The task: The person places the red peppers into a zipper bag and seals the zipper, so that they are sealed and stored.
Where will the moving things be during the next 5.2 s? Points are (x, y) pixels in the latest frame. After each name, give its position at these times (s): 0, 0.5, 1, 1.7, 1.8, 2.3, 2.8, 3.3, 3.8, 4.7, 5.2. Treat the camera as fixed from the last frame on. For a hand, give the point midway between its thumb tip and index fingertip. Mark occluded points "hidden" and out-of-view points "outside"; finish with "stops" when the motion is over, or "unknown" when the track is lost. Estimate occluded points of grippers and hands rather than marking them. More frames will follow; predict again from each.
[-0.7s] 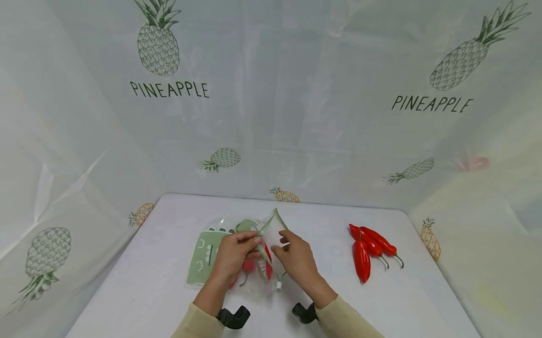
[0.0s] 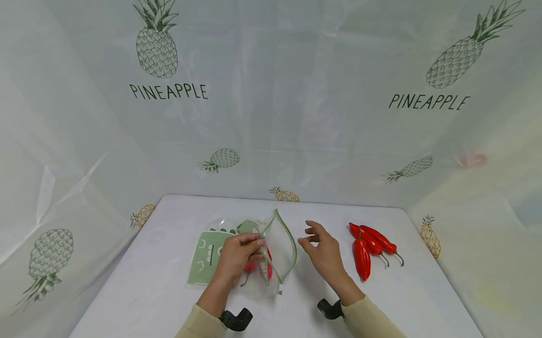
red pepper: (362, 258) (362, 258) (362, 258) (362, 259) (362, 259) (359, 259) (349, 254) (334, 243) (318, 241) (302, 237) (295, 236)
right hand: (305, 233) (343, 235) (365, 242) (372, 250) (371, 251) (366, 251) (355, 246) (338, 236) (323, 232) (306, 227) (300, 226)

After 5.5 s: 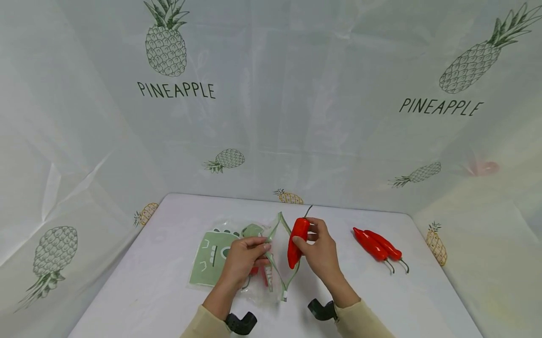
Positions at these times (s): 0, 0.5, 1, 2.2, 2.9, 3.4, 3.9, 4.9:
red pepper: (297, 242) (290, 247) (285, 252) (278, 255) (279, 253) (272, 256) stops
right hand: (302, 231) (294, 238) (286, 245) (276, 248) (277, 246) (277, 246) (281, 240) (312, 231)

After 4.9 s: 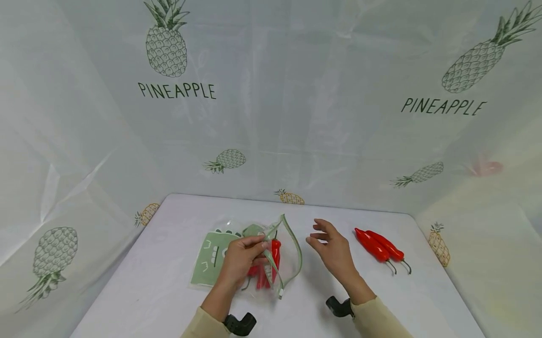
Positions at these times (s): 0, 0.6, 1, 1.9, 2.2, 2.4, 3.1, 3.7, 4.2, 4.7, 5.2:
red pepper: (373, 245) (373, 245) (373, 245) (372, 243) (370, 243) (370, 242) (356, 237) (346, 234) (340, 233) (332, 231) (314, 234)
right hand: (313, 232) (350, 225) (373, 227) (381, 239) (377, 242) (373, 242) (360, 239) (348, 232) (343, 229) (334, 225) (315, 227)

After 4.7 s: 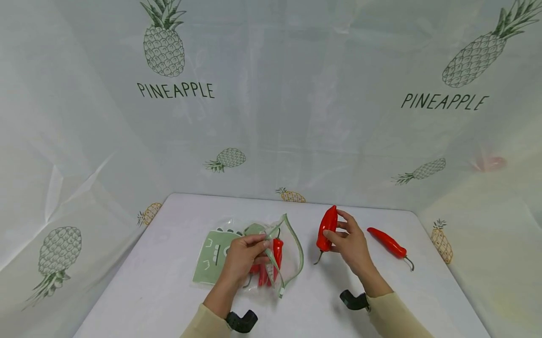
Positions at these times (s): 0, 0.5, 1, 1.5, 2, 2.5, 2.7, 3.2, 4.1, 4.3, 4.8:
red pepper: (327, 229) (309, 231) (289, 240) (281, 245) (278, 247) (278, 248) (275, 250) (268, 262) hidden hidden hidden
right hand: (334, 223) (315, 225) (294, 235) (283, 241) (277, 240) (277, 242) (277, 244) (276, 245) (302, 232) (310, 230) (336, 226)

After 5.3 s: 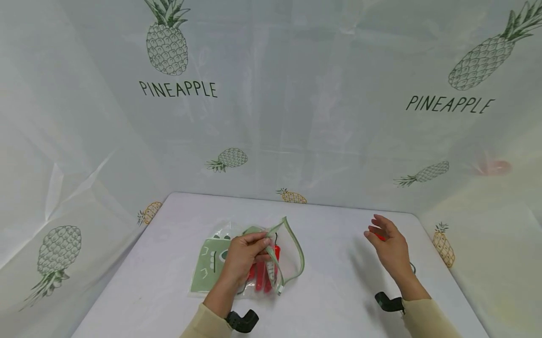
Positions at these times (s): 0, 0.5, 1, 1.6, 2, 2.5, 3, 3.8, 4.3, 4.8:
red pepper: (383, 238) (383, 238) (389, 243) (383, 247) (381, 248) (375, 243) (371, 234) (357, 235) (345, 234) (332, 233)
right hand: (374, 225) (399, 229) (406, 237) (393, 241) (386, 244) (380, 241) (374, 234) (363, 228) (350, 226) (338, 225)

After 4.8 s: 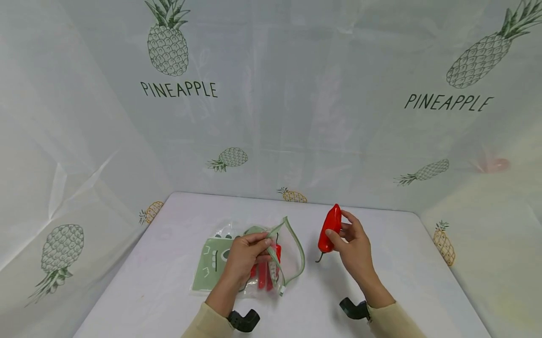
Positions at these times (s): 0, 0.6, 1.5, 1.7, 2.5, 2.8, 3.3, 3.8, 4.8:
red pepper: (330, 229) (312, 235) (290, 246) (286, 246) (281, 251) (283, 249) (284, 247) (284, 250) (287, 258)
right hand: (337, 223) (318, 229) (294, 241) (288, 241) (278, 245) (282, 243) (284, 243) (293, 239) (288, 232)

